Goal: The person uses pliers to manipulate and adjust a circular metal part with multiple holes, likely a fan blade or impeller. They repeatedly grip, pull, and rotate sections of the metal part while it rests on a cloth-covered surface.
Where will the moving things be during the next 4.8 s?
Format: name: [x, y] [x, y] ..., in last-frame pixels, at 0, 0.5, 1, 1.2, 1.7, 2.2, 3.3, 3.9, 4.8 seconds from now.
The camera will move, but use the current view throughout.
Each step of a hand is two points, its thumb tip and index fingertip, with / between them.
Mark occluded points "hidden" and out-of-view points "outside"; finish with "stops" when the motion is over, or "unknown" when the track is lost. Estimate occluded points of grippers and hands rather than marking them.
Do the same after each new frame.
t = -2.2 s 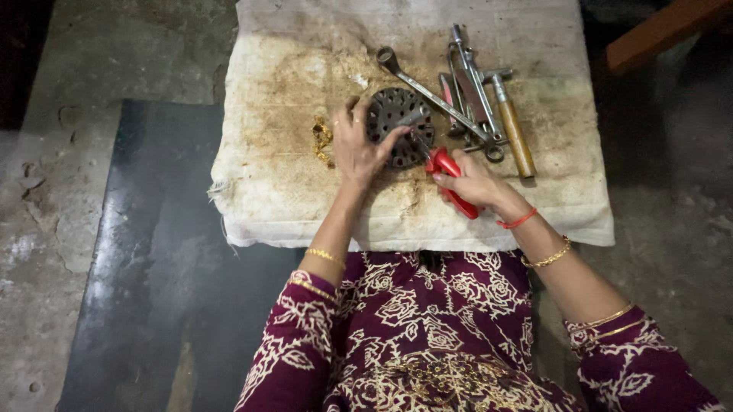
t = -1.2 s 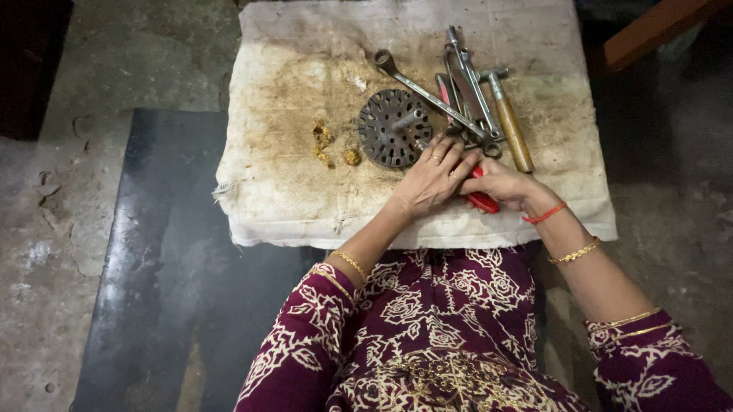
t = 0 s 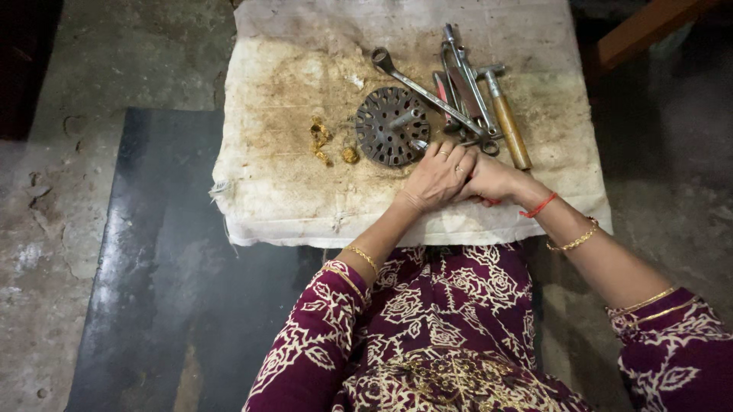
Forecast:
red-handled cutting pliers: [456, 171] [452, 169] [452, 170] [451, 170] [455, 176] [452, 169] [458, 148] [452, 146] [454, 153]
left hand: [470, 175]/[472, 148] [466, 183]/[475, 146] [462, 174]/[476, 145] [462, 172]/[475, 145] [449, 190]/[466, 151] [403, 126]/[360, 88] [396, 129]/[362, 92] stops
right hand: [458, 197]/[470, 188] [460, 196]/[470, 189] [457, 190]/[468, 188] [462, 191]/[473, 190] [458, 187]/[457, 182] [466, 196]/[453, 193] [456, 170]/[479, 154] [470, 161]/[473, 145] [465, 180]/[461, 175]

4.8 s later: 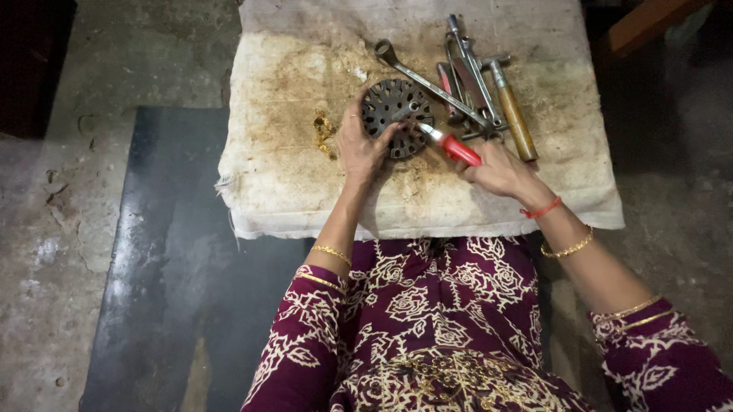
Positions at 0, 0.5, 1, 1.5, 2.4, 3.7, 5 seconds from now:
red-handled cutting pliers: [458, 150] [468, 163] [461, 156] [465, 149] [459, 162] stops
right hand: [470, 177]/[465, 172] [479, 187]/[471, 182] [476, 175]/[464, 171] [477, 180]/[459, 159] [464, 181]/[462, 182] [458, 175]/[468, 173] [463, 183]/[451, 176]

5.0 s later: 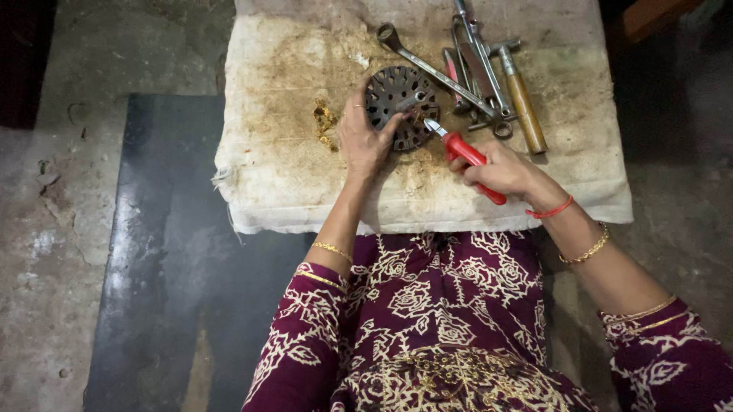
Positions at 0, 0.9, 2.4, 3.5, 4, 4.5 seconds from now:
right hand: [467, 178]/[455, 171] [457, 170]/[452, 166] [473, 177]/[469, 173] [464, 168]/[451, 163] [463, 161]/[467, 142] [443, 169]/[465, 162]

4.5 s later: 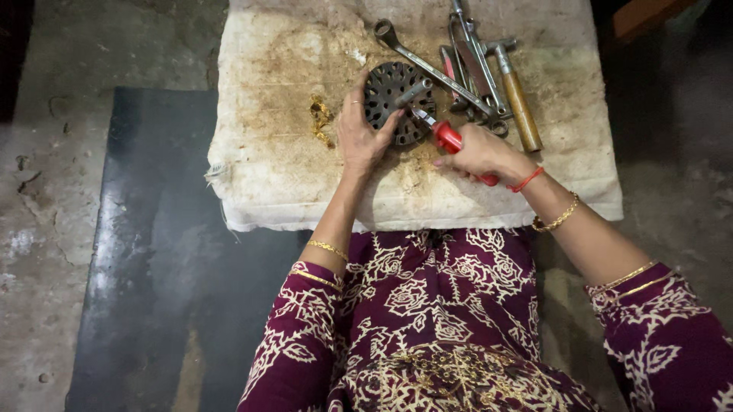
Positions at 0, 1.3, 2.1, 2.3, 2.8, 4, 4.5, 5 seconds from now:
red-handled cutting pliers: [451, 140] [445, 147] [489, 125] [481, 132] [473, 138] [474, 133] [470, 142] [469, 144]
left hand: [401, 113]/[365, 71] [400, 114]/[363, 72] [406, 111]/[357, 72] [415, 131]/[379, 111] [430, 147]/[414, 114] [401, 122]/[401, 123] [425, 132]/[402, 99] [445, 133]/[437, 99]
right hand: [436, 165]/[459, 158] [432, 166]/[447, 146] [481, 141]/[469, 134] [474, 151]/[463, 146] [469, 160]/[461, 157] [479, 148]/[459, 134] [481, 160]/[461, 146] [476, 159]/[456, 142]

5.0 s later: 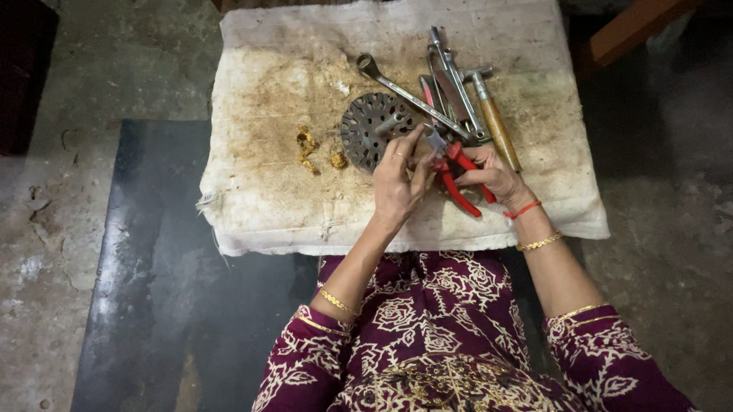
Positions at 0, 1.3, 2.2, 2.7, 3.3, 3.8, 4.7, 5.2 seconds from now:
round slotted metal disc with shaft: [380, 133] [380, 133] [380, 133] [384, 129] [380, 128] [374, 122] [388, 115] [376, 119]
left hand: [428, 157]/[419, 125] [324, 134]/[332, 137] [376, 139]/[342, 109] [397, 127]/[387, 108] [405, 180]/[357, 105] [379, 155]/[354, 100] [365, 131]/[364, 112] [371, 119]/[360, 106]
right hand: [460, 179]/[441, 163] [465, 177]/[449, 163] [469, 168]/[451, 157] [472, 165]/[452, 153] stops

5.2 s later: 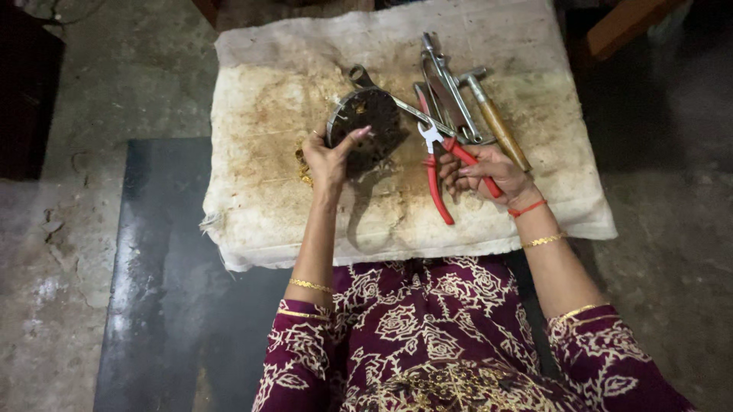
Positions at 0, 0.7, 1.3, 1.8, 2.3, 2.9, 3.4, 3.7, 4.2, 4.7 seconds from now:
round slotted metal disc with shaft: [364, 130] [378, 135] [383, 134] stops
red-handled cutting pliers: [444, 161] [457, 161] [433, 148] [419, 178] [419, 164] [418, 160] [431, 156] [432, 154] [427, 159] [435, 157]
left hand: [360, 131]/[349, 118] [366, 142]/[358, 127] [383, 141]/[381, 132] [382, 140]/[379, 124] [381, 140]/[377, 124] [383, 138]/[379, 124] [386, 140]/[377, 126] [384, 139]/[379, 122] [384, 138]/[379, 124] [382, 138]/[374, 129]
right hand: [467, 170]/[444, 155] [478, 180]/[470, 163] [463, 191]/[434, 150] [438, 204]/[426, 186] [440, 188]/[421, 169] [438, 182]/[430, 171] [451, 166]/[440, 160] [452, 166]/[444, 166] [435, 190]/[421, 173] [446, 181]/[446, 171]

